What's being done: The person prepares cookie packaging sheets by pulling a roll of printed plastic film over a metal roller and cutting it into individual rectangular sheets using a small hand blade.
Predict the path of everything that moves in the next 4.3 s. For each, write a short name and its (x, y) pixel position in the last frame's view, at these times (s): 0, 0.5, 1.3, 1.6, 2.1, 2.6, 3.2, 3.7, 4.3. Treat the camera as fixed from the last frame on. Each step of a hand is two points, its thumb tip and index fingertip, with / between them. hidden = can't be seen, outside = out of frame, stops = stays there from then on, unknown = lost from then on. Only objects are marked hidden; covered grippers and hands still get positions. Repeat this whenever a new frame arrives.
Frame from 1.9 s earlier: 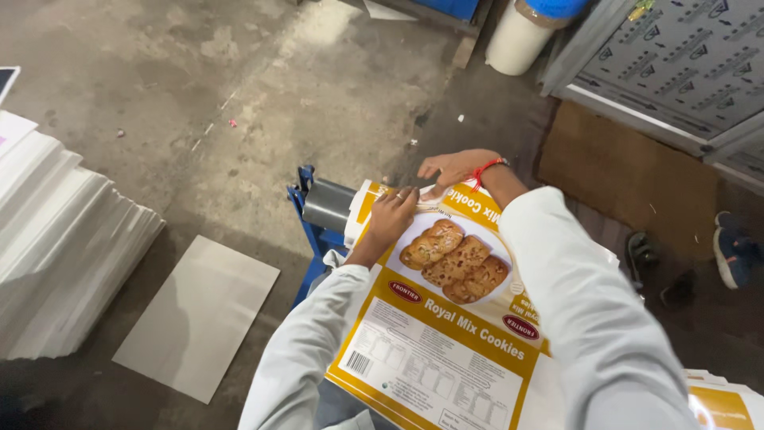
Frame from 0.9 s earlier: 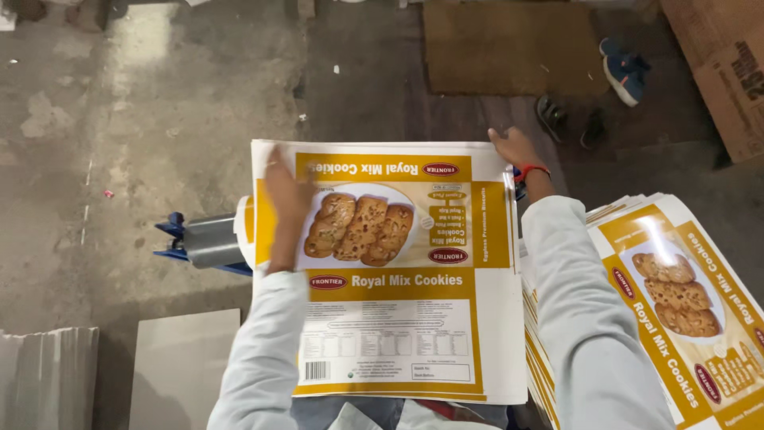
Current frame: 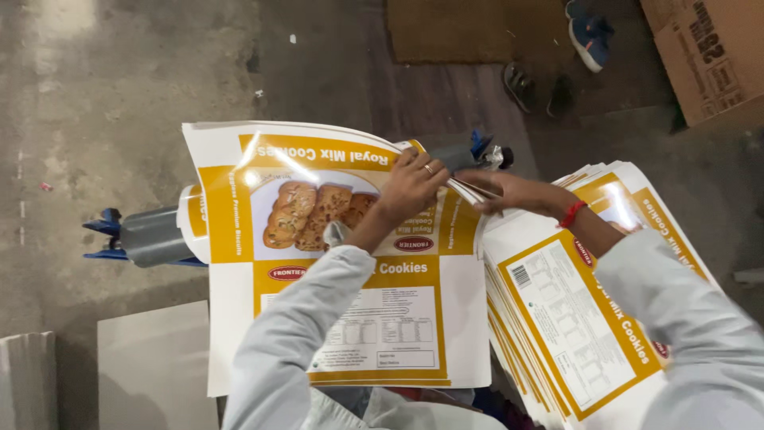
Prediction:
bunch of printed cookie packaging sheets: (352, 263) (342, 260) (350, 289) (314, 317) (326, 319) (440, 261) (639, 296) stops
left hand: (442, 182)/(445, 171) (433, 156)/(446, 126) (228, 273)/(227, 263) (171, 326)/(161, 307) (196, 340)/(186, 315) (291, 286)/(260, 270) (561, 232)/(544, 211) (549, 228)/(544, 207) (551, 237)/(531, 201)
right hand: (475, 203)/(458, 169) (460, 176)/(474, 151) (448, 263)/(454, 250) (485, 263)/(502, 246) (448, 309)/(459, 302) (507, 311)/(528, 297) (623, 408)/(632, 420) (619, 402)/(637, 414) (632, 395)/(660, 421)

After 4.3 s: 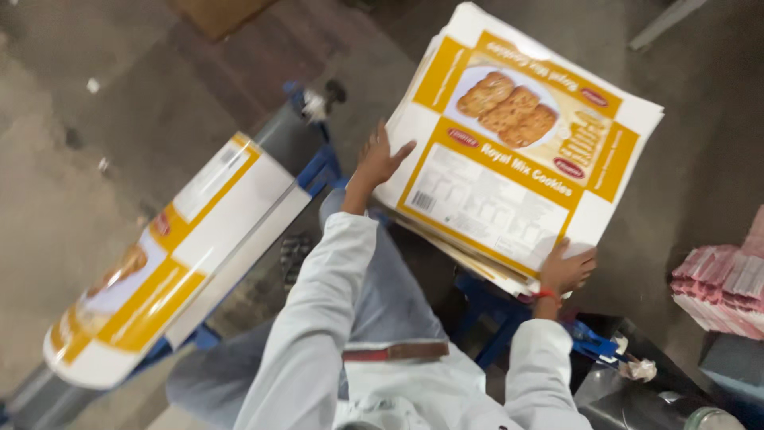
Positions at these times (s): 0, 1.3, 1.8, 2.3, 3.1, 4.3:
bunch of printed cookie packaging sheets: (511, 155) (440, 208) stops
bunch of printed cookie packaging sheets: (167, 260) (243, 213) (272, 161) (236, 210) (247, 203) (253, 195)
long red knife with wooden handle: (394, 352) (299, 185) (202, 379) (314, 215) (265, 224) (248, 245)
gray metal roller: (286, 141) (175, 273) (213, 242) (166, 266) (166, 262) (176, 251)
left hand: (412, 147)/(381, 123) (163, 255)/(145, 253) (193, 256)/(179, 241) (148, 244)/(142, 246) (147, 245)/(143, 240) (187, 234)/(155, 220)
right hand: (567, 242)/(600, 250) (287, 205)/(285, 219) (233, 409)/(242, 408) (296, 225)/(298, 230) (248, 233)/(250, 241) (232, 256)/(236, 267)

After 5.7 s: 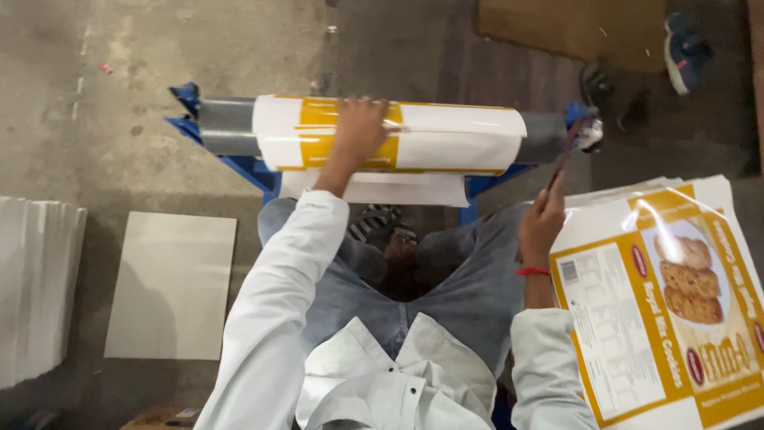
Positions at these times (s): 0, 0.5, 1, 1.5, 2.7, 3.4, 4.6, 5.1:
bunch of printed cookie packaging sheets: (389, 135) (379, 134) (380, 133) (393, 130) (402, 127) (380, 128) (416, 121) (391, 106)
long red knife with wooden handle: (556, 177) (504, 176) (500, 179) (363, 189) (299, 189) (488, 167) (483, 213) (478, 204)
gray metal roller: (384, 135) (378, 131) (383, 127) (394, 126) (412, 125) (385, 120) (420, 110) (412, 110)
left hand: (401, 130)/(385, 102) (388, 109)/(363, 109) (378, 114)/(367, 108) (388, 138)/(388, 107) (400, 132)/(392, 101) (392, 104)/(372, 103) (416, 174)/(396, 118) (381, 68)/(377, 65)
right hand: (543, 193)/(556, 175) (507, 179)/(495, 177) (497, 178)/(482, 178) (365, 180)/(356, 191) (312, 222)/(310, 223) (484, 165)/(471, 176) (482, 201)/(476, 211) (472, 206)/(465, 215)

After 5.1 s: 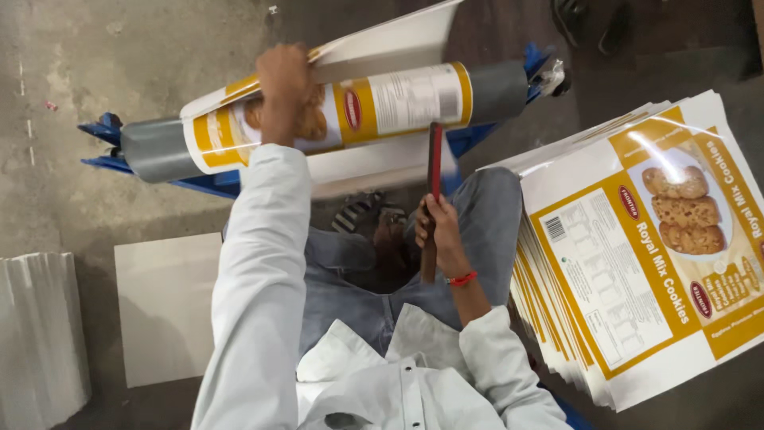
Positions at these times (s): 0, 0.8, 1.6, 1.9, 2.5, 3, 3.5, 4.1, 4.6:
bunch of printed cookie packaging sheets: (328, 105) (320, 105) (333, 115) (327, 105) (333, 117) (320, 106) (324, 106) (345, 193) (388, 210)
long red knife with wooden handle: (432, 201) (340, 184) (406, 228) (422, 340) stops
gray metal roller: (327, 121) (320, 125) (333, 130) (327, 114) (327, 114) (327, 114) (329, 115) (209, 139) (209, 139)
left hand: (306, 66)/(302, 63) (296, 103)/(296, 96) (302, 113)/(301, 101) (306, 108)/(301, 91) (309, 112)/(305, 85) (308, 117)/(305, 87) (307, 118)/(306, 88) (330, 298)/(322, 260) (217, 245)/(249, 229)
right hand: (428, 202)/(424, 212) (344, 173)/(340, 184) (412, 233)/(422, 251) (390, 265)/(383, 260) (360, 160)/(365, 179) (561, 61)/(551, 88) (548, 87)/(532, 111) (472, 214)/(468, 208) (521, 252)/(512, 221)

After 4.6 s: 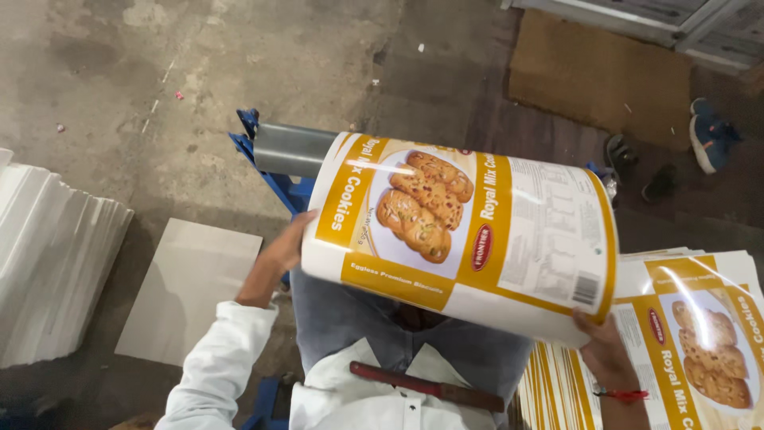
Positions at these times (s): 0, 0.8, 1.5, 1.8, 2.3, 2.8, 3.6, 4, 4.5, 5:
bunch of printed cookie packaging sheets: (466, 233) (330, 233) (396, 140) (430, 188) (474, 226) (497, 182) (483, 206) (460, 197) (415, 247) (404, 254)
left hand: (317, 209)/(336, 212) (234, 262)/(234, 250) (278, 242)/(258, 227) (433, 245)/(438, 238) (443, 303)/(442, 300) (460, 221)/(463, 210) (475, 140)/(465, 92) (384, 96)/(383, 94) (331, 131)/(324, 101) (342, 153)/(346, 136)
right hand: (575, 309)/(568, 284) (457, 245)/(456, 238) (558, 46)/(655, 14) (459, 247)/(444, 229) (497, 139)/(501, 96) (572, 134)/(580, 110) (540, 252)/(546, 240) (567, 258)/(572, 252) (510, 156)/(521, 121) (320, 117)/(330, 90)

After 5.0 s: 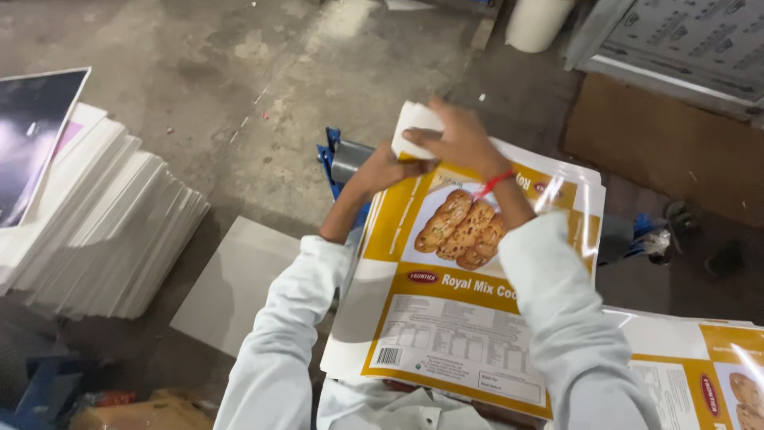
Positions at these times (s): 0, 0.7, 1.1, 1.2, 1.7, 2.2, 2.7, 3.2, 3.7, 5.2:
bunch of printed cookie packaging sheets: (472, 272) (464, 274) (469, 276) (472, 268) (492, 270) (500, 247) (501, 241) (506, 252) (505, 245) (478, 228)
left hand: (425, 171)/(431, 157) (393, 201)/(399, 175) (398, 196)/(397, 174) (401, 192)/(393, 170) (374, 332)/(369, 313) (347, 310)/(348, 310) (341, 293)/(349, 294) (376, 299)/(386, 281) (341, 281)/(345, 264) (377, 274)/(365, 261)
right hand: (416, 137)/(426, 115) (409, 180)/(409, 180) (415, 181)/(414, 159) (414, 180)/(414, 157) (420, 171)/(423, 161) (388, 290)/(379, 258) (382, 308)/(370, 292) (390, 315)/(387, 298) (524, 228)/(532, 212) (578, 183)/(594, 169)

